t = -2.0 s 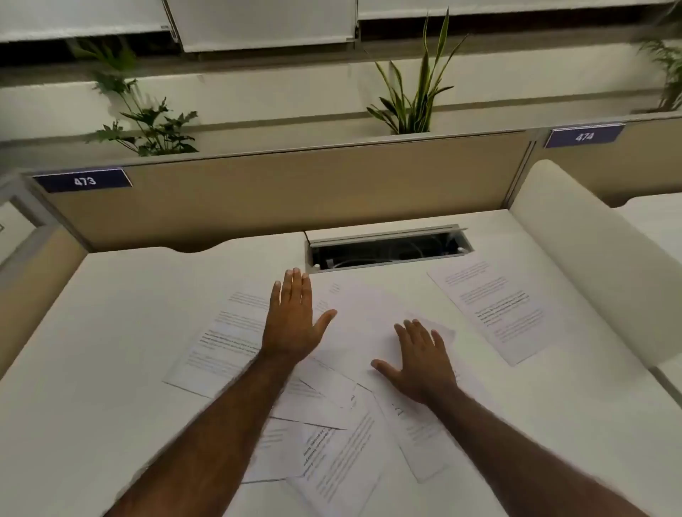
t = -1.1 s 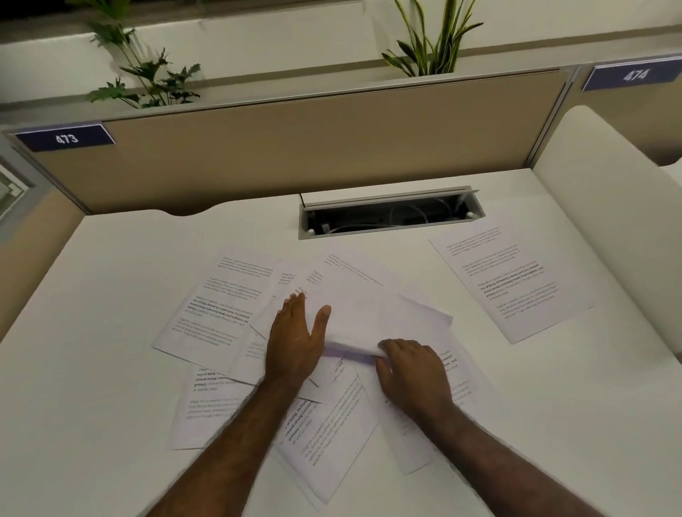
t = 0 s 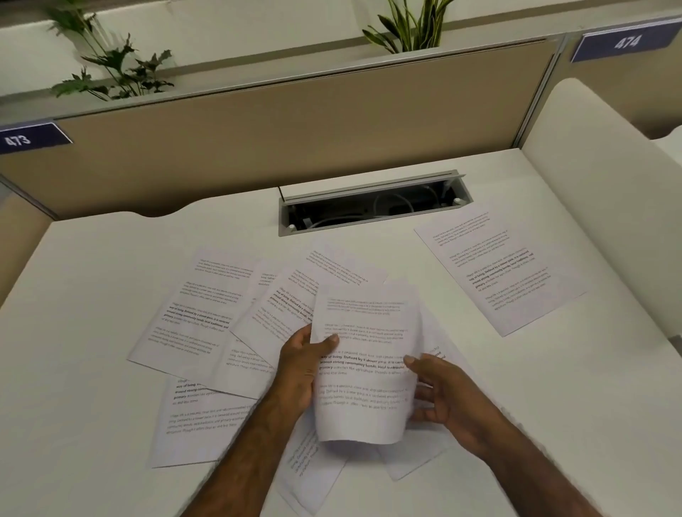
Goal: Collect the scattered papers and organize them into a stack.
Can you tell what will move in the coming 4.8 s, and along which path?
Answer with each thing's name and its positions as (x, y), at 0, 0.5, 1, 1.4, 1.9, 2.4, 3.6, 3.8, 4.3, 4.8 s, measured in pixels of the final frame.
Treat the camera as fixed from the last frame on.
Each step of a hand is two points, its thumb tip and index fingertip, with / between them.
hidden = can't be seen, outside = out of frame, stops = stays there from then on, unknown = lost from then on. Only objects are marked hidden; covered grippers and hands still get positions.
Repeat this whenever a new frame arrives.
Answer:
printed paper sheet: (364, 362) (381, 358) (388, 358) (396, 355) (408, 363) (434, 354) (401, 440) (408, 440) (394, 455) hidden
printed paper sheet: (293, 302) (311, 303) (310, 307) (293, 304) (349, 334) (381, 349) (387, 352) (414, 345) hidden hidden
printed paper sheet: (245, 357) (245, 357) (245, 357) (245, 357) (245, 357) (277, 322) (286, 315) (335, 345) (378, 350) (381, 351)
left hand: (342, 342)/(334, 329) (292, 293)/(264, 289) (283, 306)/(258, 298) (259, 303)/(256, 296) (316, 342)/(310, 332) (320, 333)/(315, 342) (252, 308)/(249, 292) (305, 333)/(301, 320) (336, 355)/(332, 338) (337, 356)/(332, 339)
right hand: (406, 359)/(396, 358) (431, 363)/(424, 358) (436, 365)/(430, 358) (444, 364)/(439, 356) (436, 362)/(429, 360) (428, 367)/(429, 361) (432, 369)/(424, 359) (429, 372)/(418, 360) (417, 366)/(407, 361) (517, 283)/(534, 275)

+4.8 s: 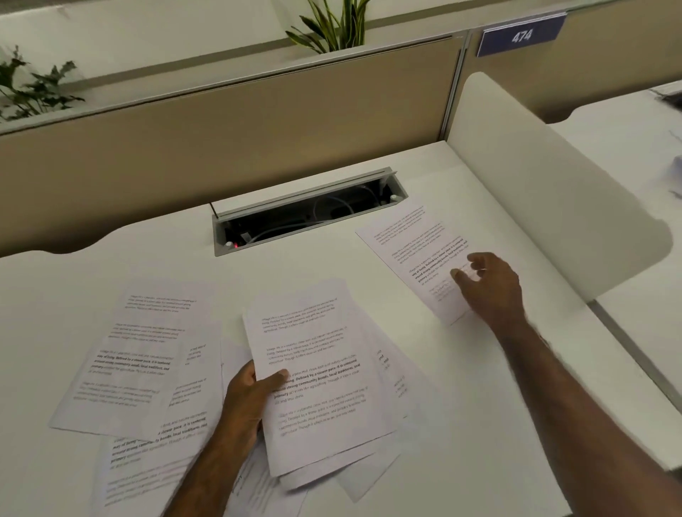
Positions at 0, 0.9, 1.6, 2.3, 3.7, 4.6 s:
printed paper sheet: (426, 256) (423, 255) (308, 377) (279, 392) hidden hidden
printed paper sheet: (403, 389) (403, 389) (403, 389) (371, 373) (323, 359) (330, 380)
left hand: (288, 376)/(282, 359) (283, 367)/(282, 357) (284, 377)/(276, 365) (255, 393)/(243, 375) (280, 347)/(284, 348) (279, 367)/(273, 356)
right hand: (454, 273)/(468, 263) (468, 278)/(464, 273) (364, 370)/(372, 362) (395, 385)/(416, 375) (372, 353)/(376, 353) (370, 375)/(363, 361)

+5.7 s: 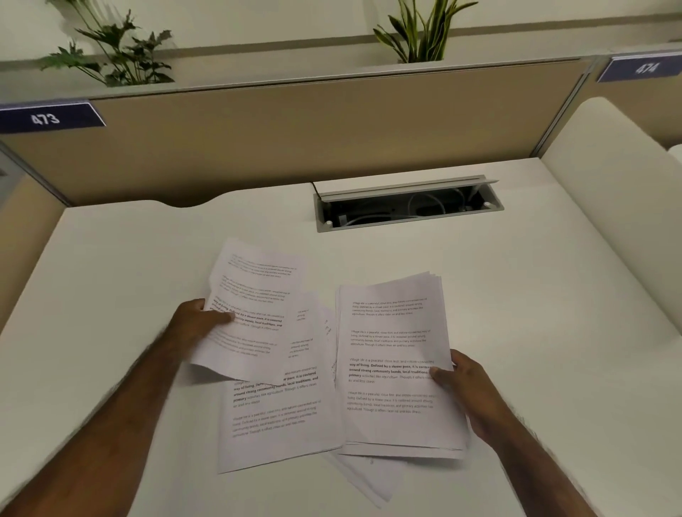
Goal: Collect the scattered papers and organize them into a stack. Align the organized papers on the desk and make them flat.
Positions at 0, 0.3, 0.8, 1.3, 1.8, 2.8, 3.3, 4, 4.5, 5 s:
printed paper sheet: (250, 314) (293, 320) (384, 356) (427, 313) (478, 272) (429, 332) (414, 360) (437, 354) hidden hidden
printed paper sheet: (277, 394) (277, 394) (277, 394) (277, 394) (277, 394) (289, 377) (292, 381) (370, 367) (401, 345) (454, 285)
left hand: (232, 322)/(227, 315) (273, 317)/(272, 300) (360, 367)/(347, 351) (393, 310)/(375, 293) (437, 275)/(422, 251) (271, 371)/(223, 374) (266, 386)/(254, 393) (337, 368)/(330, 350) (361, 348)/(354, 336) (418, 307)/(397, 288)
right hand: (433, 370)/(425, 357) (438, 371)/(429, 357) (423, 358)/(421, 352) (483, 323)/(472, 304) (513, 297)/(512, 272) (468, 355)/(453, 343) (455, 377)/(439, 368) (450, 377)/(433, 370) (456, 367)/(436, 352) (489, 314)/(479, 294)

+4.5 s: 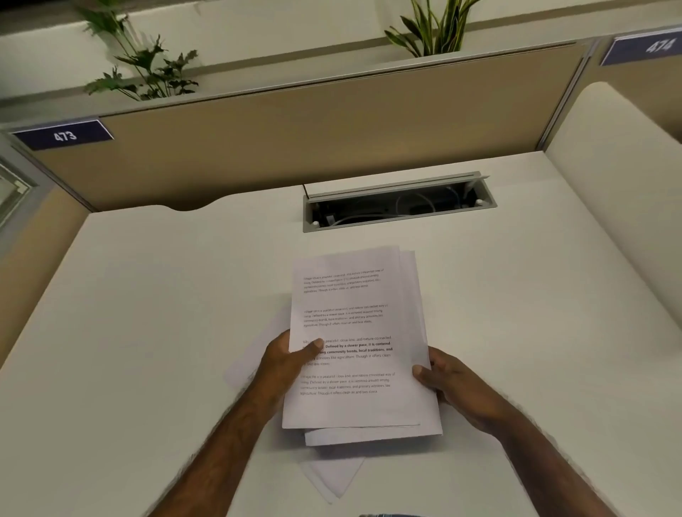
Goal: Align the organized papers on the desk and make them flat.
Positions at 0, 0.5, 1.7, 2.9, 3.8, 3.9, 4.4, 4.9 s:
printed paper sheet: (350, 341) (389, 284) (425, 288) (418, 327) (422, 345) (422, 348) (401, 362) hidden
printed paper sheet: (332, 469) (332, 469) (332, 469) (297, 423) (291, 407) (285, 402) (323, 387) (352, 378)
left hand: (321, 344)/(318, 333) (367, 304)/(351, 285) (347, 312)/(326, 302) (285, 442)/(265, 447) (268, 413)/(269, 401) (261, 408)/(264, 393) (301, 393)/(301, 376) (317, 399)/(308, 375)
right hand: (415, 367)/(399, 351) (446, 313)/(437, 291) (463, 325)/(459, 307) (445, 360)/(439, 338) (463, 372)/(448, 353) (463, 376)/(446, 357) (422, 396)/(404, 379) (403, 371)/(398, 359)

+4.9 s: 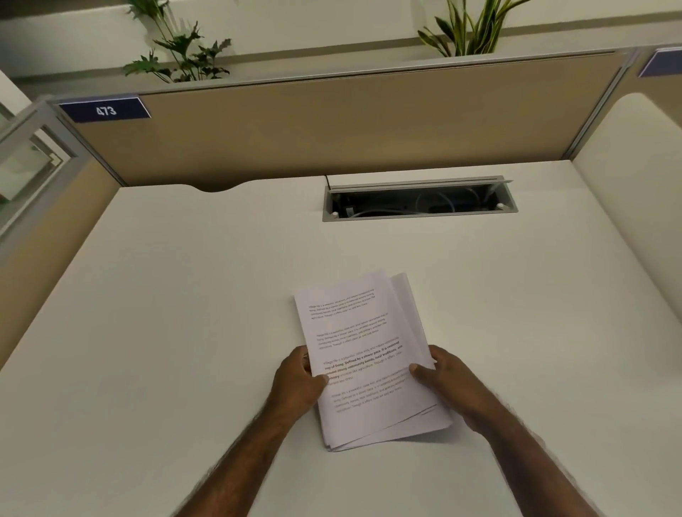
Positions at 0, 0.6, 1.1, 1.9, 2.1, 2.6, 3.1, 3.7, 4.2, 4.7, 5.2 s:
printed paper sheet: (362, 360) (349, 262) (366, 279) (385, 258) (387, 261) (347, 263) (378, 275) (379, 269) (384, 266) (386, 267) (372, 268)
left hand: (325, 380)/(318, 357) (320, 281)/(307, 258) (342, 271)/(331, 256) (350, 270)/(344, 260) (355, 280)/(353, 270) (340, 293)/(333, 275) (303, 278)/(299, 266) (337, 285)/(333, 270) (342, 289)/(333, 272) (342, 282)/(335, 277) (339, 294)/(332, 279)
right hand: (411, 361)/(407, 350) (430, 301)/(425, 285) (414, 292)/(414, 270) (427, 295)/(422, 280) (424, 302)/(420, 285) (417, 307)/(410, 303) (441, 303)/(436, 289) (439, 300)/(438, 277) (431, 300)/(433, 281) (437, 296)/(439, 283) (450, 286)/(452, 293)

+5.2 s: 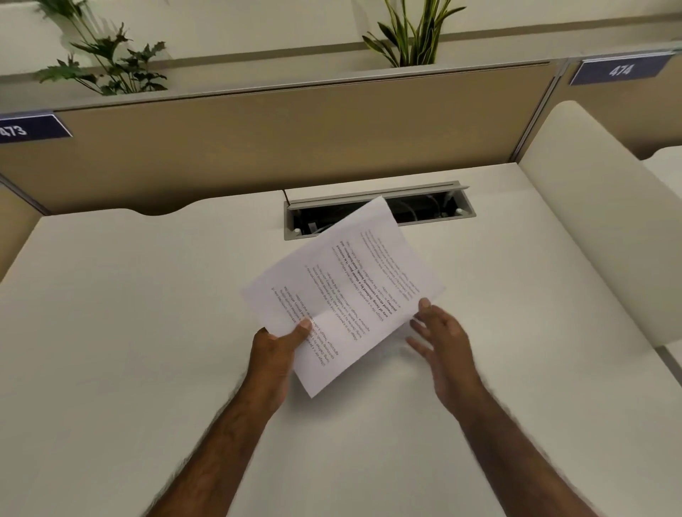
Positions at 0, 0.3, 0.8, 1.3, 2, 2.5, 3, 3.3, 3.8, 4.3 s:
printed paper sheet: (343, 293) (352, 296) (372, 273) (356, 291) (349, 299) (320, 278) (340, 294) (342, 306) (343, 311) (334, 320)
left hand: (310, 324)/(302, 309) (330, 335)/(315, 315) (308, 317)/(301, 298) (324, 303)/(319, 292) (322, 318)/(321, 309) (322, 313)/(307, 286) (262, 303)/(261, 281) (273, 299)/(275, 281) (301, 326)/(290, 302) (297, 334)/(293, 315)
right hand: (424, 304)/(424, 307) (385, 319)/(384, 303) (415, 296)/(406, 282) (401, 306)/(388, 293) (391, 323)/(385, 308) (376, 325)/(379, 304) (409, 308)/(405, 290) (417, 306)/(409, 290) (414, 322)/(407, 307) (409, 302)/(402, 290)

